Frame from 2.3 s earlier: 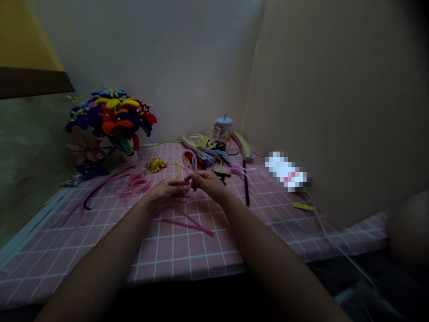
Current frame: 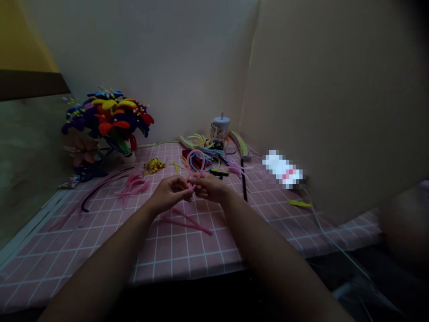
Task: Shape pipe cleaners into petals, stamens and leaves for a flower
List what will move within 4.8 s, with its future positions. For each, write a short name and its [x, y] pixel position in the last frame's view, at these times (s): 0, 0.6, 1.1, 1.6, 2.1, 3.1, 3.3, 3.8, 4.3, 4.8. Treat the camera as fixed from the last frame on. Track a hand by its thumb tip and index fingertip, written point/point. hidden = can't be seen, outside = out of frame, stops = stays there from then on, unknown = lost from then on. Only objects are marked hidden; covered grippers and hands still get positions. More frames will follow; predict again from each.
looped pink pipe cleaner: [194, 167] [192, 168] [193, 169] [202, 176] [199, 177] [197, 175] [199, 174] stops
left hand: [193, 192]/[190, 189] [194, 196]/[198, 193] [194, 197]/[195, 195] [193, 204]/[194, 204] [190, 190]/[191, 188] unknown
right hand: [190, 180]/[190, 183] [189, 181]/[193, 188] [188, 182]/[192, 188] [201, 169]/[204, 171] [196, 174]/[200, 174] [198, 169]/[200, 171] [201, 166]/[201, 168] [203, 164]/[202, 167] [200, 165]/[202, 168] [207, 165]/[207, 166]

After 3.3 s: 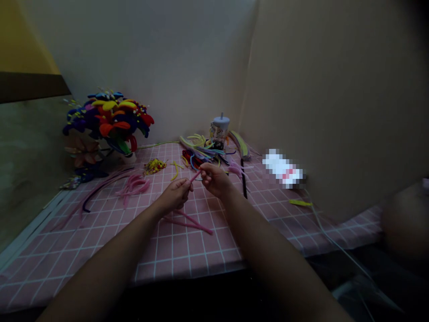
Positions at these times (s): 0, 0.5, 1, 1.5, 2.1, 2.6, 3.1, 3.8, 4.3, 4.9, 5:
V-shaped pink pipe cleaner: [192, 224] [192, 224] [192, 224] [192, 224] [192, 221] [185, 181] [186, 183] [183, 191] [184, 188] [187, 181] [187, 181]
left hand: [192, 180]/[191, 189] [189, 183]/[188, 190] [189, 181]/[189, 189] [186, 187]/[181, 189] [185, 221]/[186, 218] [187, 186]/[183, 187] [189, 184]/[191, 188] [191, 182]/[194, 187] [188, 182]/[189, 189] stops
right hand: [201, 166]/[202, 168] [203, 164]/[202, 167] [200, 164]/[202, 168] [207, 165]/[207, 166] [200, 182]/[198, 180] [193, 170]/[193, 175] [194, 170]/[192, 175] [192, 174]/[193, 176] [191, 173]/[193, 175] [193, 170]/[195, 172] [194, 170]/[196, 173]

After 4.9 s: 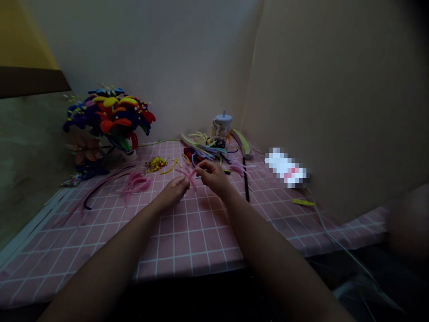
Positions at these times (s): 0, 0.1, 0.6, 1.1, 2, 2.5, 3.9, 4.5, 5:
looped pink pipe cleaner: [194, 171] [195, 171] [191, 176] [192, 178] [200, 176] [199, 177] [179, 179] [176, 175] [177, 181]
V-shaped pink pipe cleaner: [189, 179] [189, 179] [184, 184] [186, 189] [194, 185] [192, 183] [179, 182] [177, 179] [178, 184]
left hand: [190, 177]/[187, 187] [191, 178]/[190, 186] [193, 181]/[190, 185] [195, 181]/[194, 185] [185, 184]/[186, 166] [185, 174]/[184, 173] [173, 171]/[172, 179] [171, 166]/[166, 174] [171, 165]/[167, 174]
right hand: [196, 168]/[197, 170] [196, 169]/[198, 171] [191, 176]/[193, 180] [192, 174]/[196, 178] [206, 166]/[209, 169] [204, 167]/[206, 170] [182, 181]/[183, 179] [183, 178]/[180, 184] [181, 186]/[181, 190]

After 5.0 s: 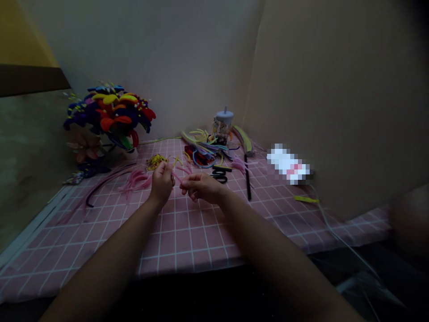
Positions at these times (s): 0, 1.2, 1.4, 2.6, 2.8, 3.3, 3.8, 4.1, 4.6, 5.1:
looped pink pipe cleaner: [178, 179] [171, 185] [171, 185] [178, 168] [177, 168] [185, 170] [186, 172] [188, 172] [186, 172] [183, 177]
V-shaped pink pipe cleaner: [179, 182] [173, 188] [173, 188] [176, 167] [175, 166] [183, 170] [184, 171] [185, 171] [184, 171] [178, 172]
left hand: [171, 163]/[168, 171] [172, 165]/[166, 164] [171, 166]/[166, 164] [183, 169]/[187, 170] [183, 169]/[186, 173] [189, 173]/[193, 171] [191, 177]/[196, 176] [192, 179]/[196, 179] [192, 176]/[193, 182] [186, 172]/[181, 174]
right hand: [182, 184]/[182, 187] [173, 192]/[175, 198] [172, 193]/[176, 199] [181, 177]/[181, 187] [181, 179]/[183, 187] [186, 172]/[185, 167] [188, 171]/[186, 174] [188, 169]/[189, 177] [187, 170]/[188, 180] [196, 183]/[198, 184]

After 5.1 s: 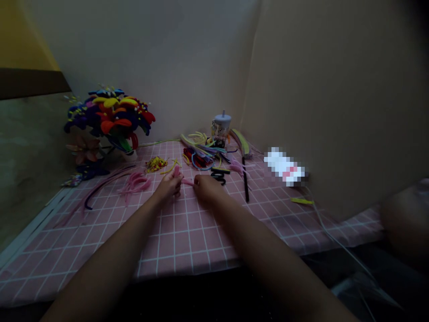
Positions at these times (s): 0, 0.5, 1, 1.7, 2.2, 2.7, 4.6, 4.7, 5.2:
V-shaped pink pipe cleaner: [178, 174] [173, 171] [170, 172] [186, 184] [175, 175] [175, 176] [184, 177] stops
left hand: [185, 174]/[180, 176] [185, 172]/[178, 177] [183, 171]/[176, 176] [201, 188]/[197, 189] [176, 166]/[184, 172] [175, 167]/[183, 177] unknown
right hand: [195, 185]/[197, 186] [185, 182]/[189, 183] [191, 170]/[194, 173] [187, 176]/[189, 177] [190, 171]/[194, 176] [188, 175]/[193, 179] [187, 181]/[189, 187] [186, 180]/[188, 186] [186, 177]/[189, 186]

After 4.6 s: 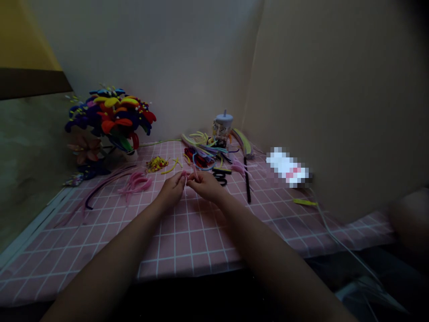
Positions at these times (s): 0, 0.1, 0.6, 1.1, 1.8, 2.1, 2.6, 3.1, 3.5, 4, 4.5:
looped pink pipe cleaner: [187, 175] [187, 176] [187, 177] [189, 177] [188, 176] [186, 180] [188, 179] [186, 179] [187, 180] [193, 173] [195, 178]
V-shaped pink pipe cleaner: [184, 177] [184, 177] [185, 180] [187, 179] [182, 177] [181, 177] [183, 179] [181, 176] [183, 177] [188, 176] [193, 182]
right hand: [187, 182]/[189, 188] [187, 181]/[188, 187] [187, 178]/[189, 187] [190, 178]/[194, 188] [192, 178]/[196, 186] [190, 179]/[193, 187] [189, 181]/[189, 188] [186, 184]/[190, 190] [185, 184]/[189, 191] [189, 173]/[191, 176] [194, 169]/[193, 172]

